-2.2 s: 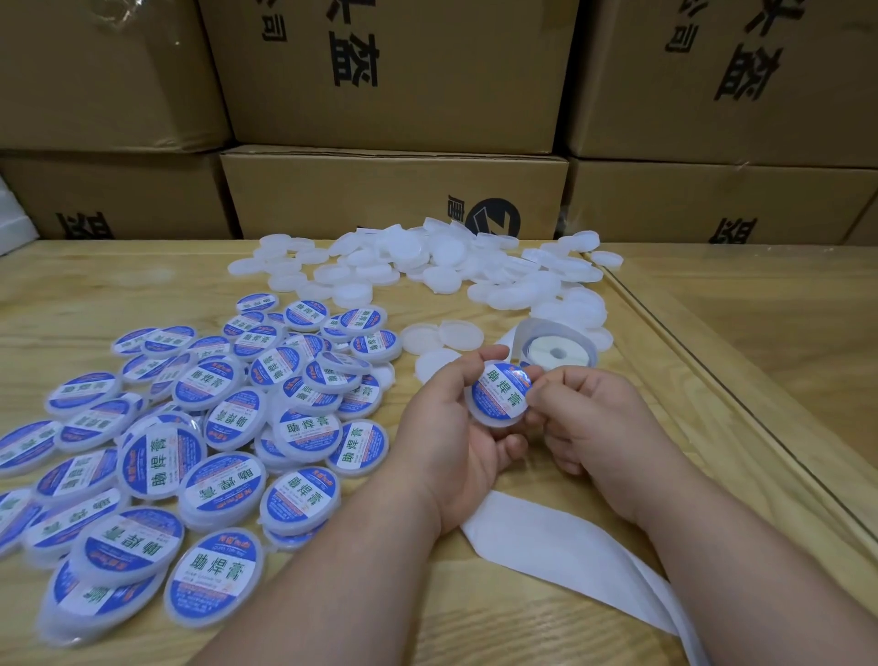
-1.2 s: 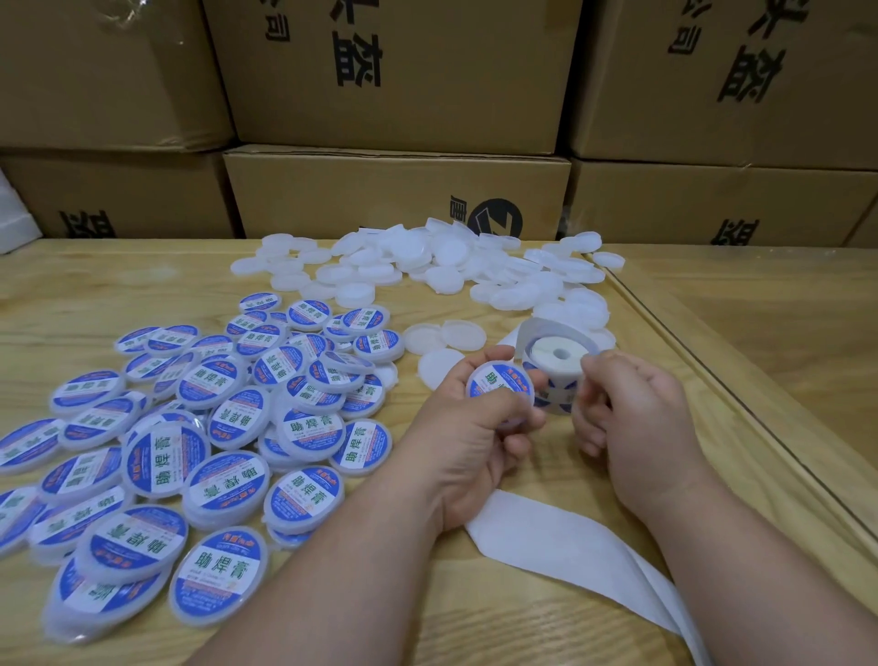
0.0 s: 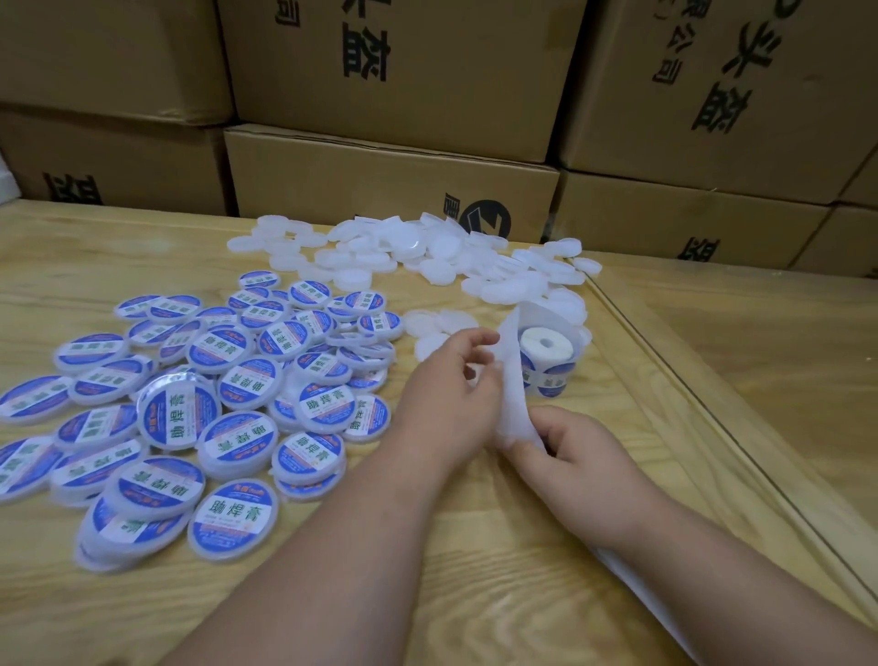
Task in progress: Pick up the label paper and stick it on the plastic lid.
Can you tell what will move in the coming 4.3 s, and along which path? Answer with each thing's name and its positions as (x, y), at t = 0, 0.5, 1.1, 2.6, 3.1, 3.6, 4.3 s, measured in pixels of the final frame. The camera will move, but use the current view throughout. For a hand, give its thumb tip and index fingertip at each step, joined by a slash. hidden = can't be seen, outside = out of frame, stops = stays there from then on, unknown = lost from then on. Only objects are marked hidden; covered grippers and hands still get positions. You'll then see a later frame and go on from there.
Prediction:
round white plastic lid: hidden hidden hidden hidden hidden (485, 396) (462, 428)
left hand: (496, 360)/(503, 335) (506, 374)/(504, 339) (493, 373)/(506, 345) (528, 427)/(554, 384) (509, 403)/(514, 353) (507, 401)/(508, 360) unknown
right hand: (500, 436)/(509, 459) (560, 368)/(565, 408) (862, 333)/(842, 340) (524, 449)/(565, 535) (535, 409)/(542, 430) (533, 405)/(529, 424) unknown

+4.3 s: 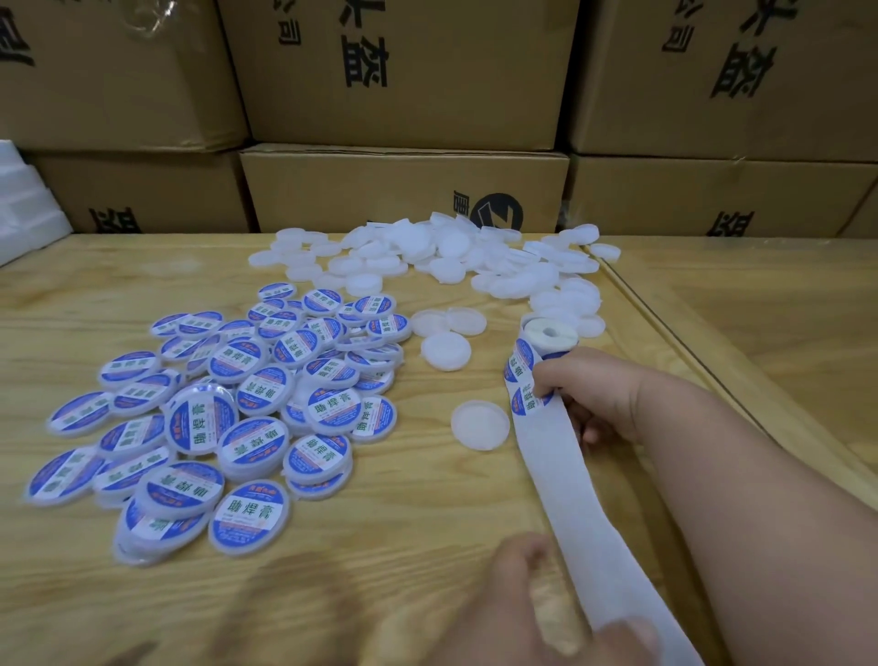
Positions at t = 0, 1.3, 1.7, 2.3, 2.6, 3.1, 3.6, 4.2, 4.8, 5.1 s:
round white plastic lid: (480, 424) (480, 424) (488, 412) (451, 359) (493, 401) (496, 400) (494, 396) (432, 363) (462, 380) (473, 387)
round blue label sticker: hidden hidden (536, 415) (532, 398) (530, 396) (530, 394) (529, 384) (486, 353) (518, 372) (517, 344)
round blue label sticker: hidden hidden (521, 370) (520, 355) (523, 351) (524, 357) (528, 360) hidden hidden hidden

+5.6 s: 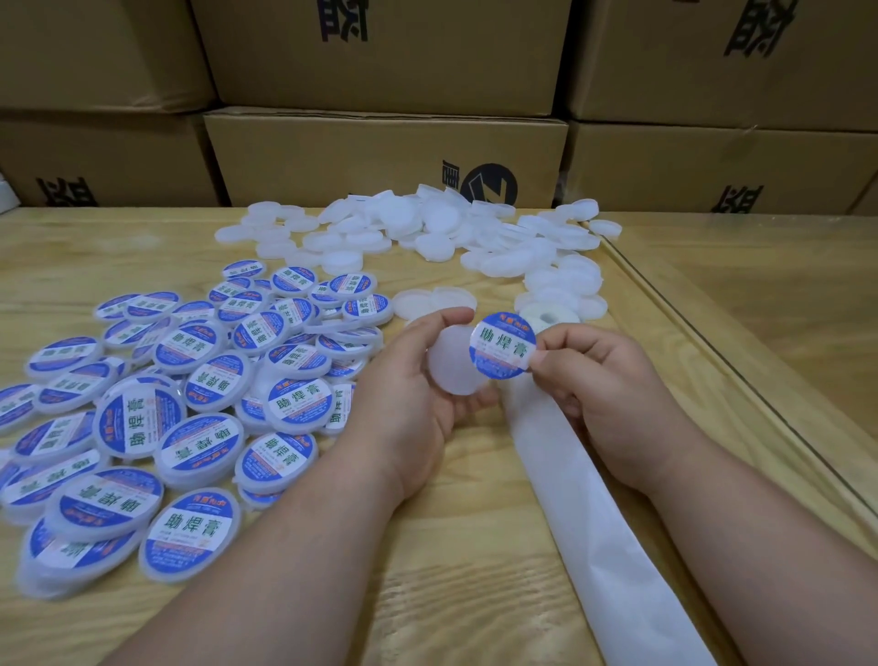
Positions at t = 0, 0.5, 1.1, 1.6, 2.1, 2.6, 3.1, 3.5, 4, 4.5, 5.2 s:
round white plastic lid: (460, 360) (471, 366) (471, 365) (449, 351) (420, 318) (287, 351) stops
round blue label sticker: (502, 345) (477, 363) (476, 363) (452, 351) (419, 317) (352, 332) (287, 348) stops
round white plastic lid: (425, 330) (425, 330) (425, 330) (425, 330) (425, 330) (425, 330) (425, 330) (425, 330) (431, 330) (446, 338) (468, 375)
left hand: (445, 318)/(475, 315) (456, 354)/(485, 325) (464, 381)/(490, 327) (434, 295)/(463, 304) (459, 311)/(460, 313) (340, 284)/(370, 292) (477, 390)/(473, 322) (487, 388)/(479, 320) (483, 382)/(473, 310) (487, 384)/(485, 318) (486, 385)/(477, 322)
right hand: (530, 360)/(537, 380) (499, 366)/(497, 391) (497, 366)/(493, 394) (509, 353)/(497, 383) (511, 351)/(500, 383) (514, 348)/(497, 373) (533, 349)/(524, 372) (540, 335)/(563, 375) (542, 343)/(562, 377) (540, 344)/(558, 378) (526, 339)/(540, 367)

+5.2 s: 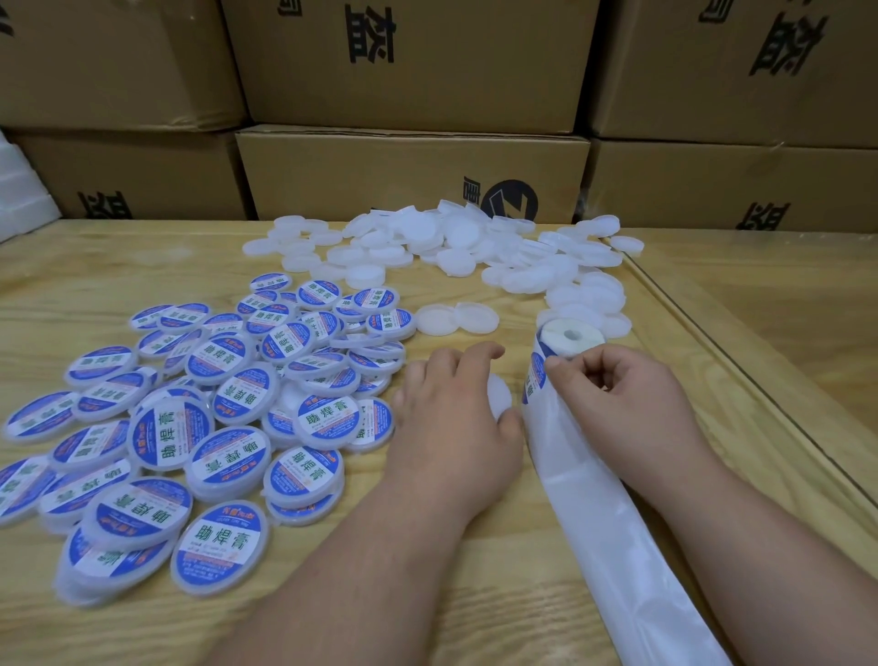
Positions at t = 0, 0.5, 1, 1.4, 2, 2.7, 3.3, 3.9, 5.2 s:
round white plastic lid: (495, 395) (489, 361) (502, 388) (500, 387) (439, 355) (458, 368) (472, 368) (487, 376) (470, 364)
round blue label sticker: (536, 373) (541, 373) (541, 370) (533, 372) (481, 350) (518, 365) (535, 350) (494, 376) (473, 362)
left hand: (509, 403)/(501, 340) (497, 362)/(514, 336) (535, 382)/(540, 367) (524, 378)/(538, 360) (452, 340)/(473, 322) (486, 353)/(511, 347) (452, 327)/(484, 326) (478, 360)/(500, 337) (454, 310)/(481, 317)
right hand: (551, 359)/(565, 387) (549, 382)/(558, 406) (538, 393)/(541, 404) (537, 399)/(526, 404) (554, 406)/(540, 408) (540, 377)/(537, 366) (566, 353)/(590, 387) (556, 373)/(511, 387) (581, 366)/(507, 366)

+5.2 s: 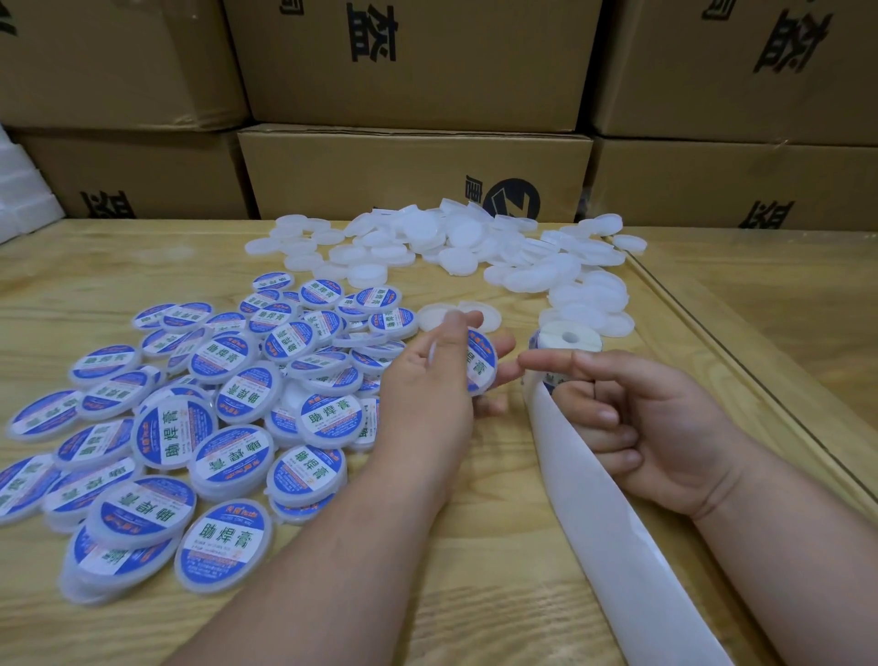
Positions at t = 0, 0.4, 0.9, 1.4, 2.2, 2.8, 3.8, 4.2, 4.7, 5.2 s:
round white plastic lid: (473, 363) (455, 344) (427, 321) (347, 334) stops
round blue label sticker: (476, 361) (455, 343) (427, 320) (347, 331) stops
round white plastic lid: (446, 352) (446, 352) (446, 352) (446, 352) (446, 352) (506, 395) (484, 368) (489, 372) (487, 371) (495, 383)
left hand: (457, 309)/(484, 315) (482, 340)/(470, 308) (448, 311)/(465, 326) (378, 313)/(407, 316) (505, 379)/(522, 330) (498, 390)/(523, 367) (487, 366)/(502, 323) (501, 368)/(520, 323) (503, 378)/(530, 362) (519, 380)/(532, 346)
right hand: (585, 365)/(511, 365) (597, 358)/(532, 354) (585, 355)/(568, 348) (581, 359)/(567, 357) (582, 359)/(567, 357) (564, 353)/(574, 389) (533, 379)/(543, 394) (548, 407)/(562, 421) (564, 419)/(569, 428) (524, 397)/(518, 393)

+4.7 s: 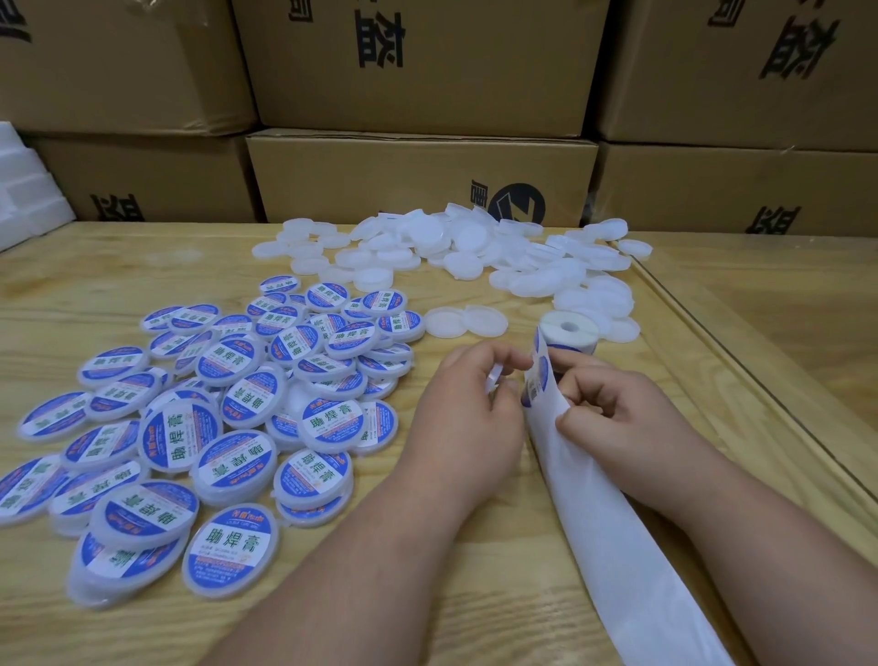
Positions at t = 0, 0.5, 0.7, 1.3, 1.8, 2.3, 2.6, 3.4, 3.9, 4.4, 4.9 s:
round white plastic lid: (494, 376) (502, 389) (502, 389) (498, 386) (502, 390) (459, 372) (452, 367) (444, 363) (473, 373) (475, 389) (486, 373)
round blue label sticker: (538, 376) (534, 378) (540, 384) (537, 379) (543, 383) (500, 366) (491, 361) (497, 344) (532, 368) (557, 339) (518, 375)
left hand: (509, 383)/(536, 367) (524, 385)/(538, 351) (544, 382)/(537, 353) (538, 379)/(533, 355) (546, 383)/(539, 359) (475, 366)/(502, 351) (471, 363)/(499, 347) (465, 357)/(489, 334) (495, 371)/(528, 357) (459, 356)/(474, 341) (469, 335)/(506, 333)
right hand: (570, 424)/(575, 434) (529, 402)/(523, 398) (537, 402)/(528, 409) (554, 405)/(525, 395) (547, 397)/(527, 402) (566, 405)/(538, 385) (560, 385)/(546, 369) (546, 398)/(550, 391) (549, 367)/(556, 353) (575, 358)/(587, 367) (541, 387)/(551, 400)

